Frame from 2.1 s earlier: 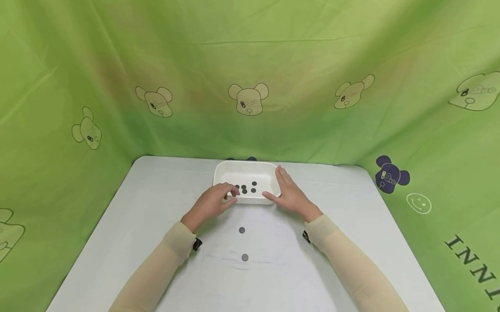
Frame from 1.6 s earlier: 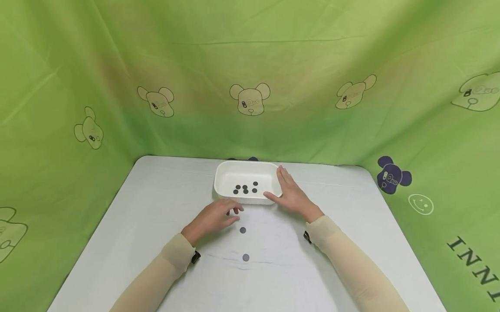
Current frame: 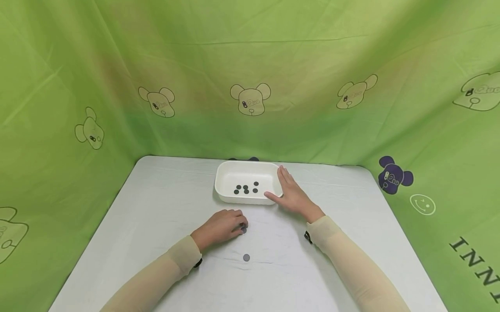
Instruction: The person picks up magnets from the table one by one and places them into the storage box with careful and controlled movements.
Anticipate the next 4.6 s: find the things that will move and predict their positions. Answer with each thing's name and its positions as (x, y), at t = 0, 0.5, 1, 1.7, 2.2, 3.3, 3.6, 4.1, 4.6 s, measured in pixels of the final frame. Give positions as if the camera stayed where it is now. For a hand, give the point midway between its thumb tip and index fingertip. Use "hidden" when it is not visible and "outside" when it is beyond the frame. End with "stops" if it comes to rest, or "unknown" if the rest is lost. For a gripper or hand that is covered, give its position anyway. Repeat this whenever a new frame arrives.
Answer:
small dark round magnet: (244, 230) (244, 229) (244, 230) (243, 231) (239, 221) (241, 193) (241, 189) (242, 187) (242, 185)
left hand: (258, 230) (258, 230) (257, 230) (256, 231) (251, 220) (253, 192) (254, 189) (255, 187) (255, 184)

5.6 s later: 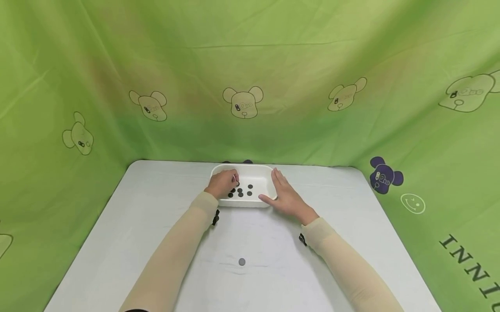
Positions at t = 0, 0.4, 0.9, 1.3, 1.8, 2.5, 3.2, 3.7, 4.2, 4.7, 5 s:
left hand: (251, 183) (250, 183) (250, 183) (250, 183) (252, 181) (250, 188) (248, 205) (251, 224) (253, 245) (256, 256) (256, 260)

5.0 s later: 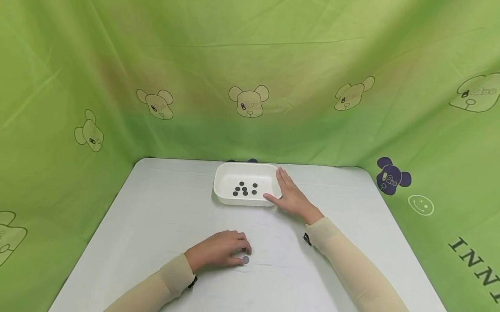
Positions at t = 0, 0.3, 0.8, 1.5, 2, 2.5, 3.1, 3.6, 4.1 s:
small dark round magnet: (246, 260) (246, 260) (245, 260) (243, 260) (243, 247) (243, 218) (252, 196) (255, 191) (255, 192)
left hand: (260, 259) (259, 260) (258, 260) (255, 261) (255, 247) (256, 219) (264, 197) (268, 192) (267, 193)

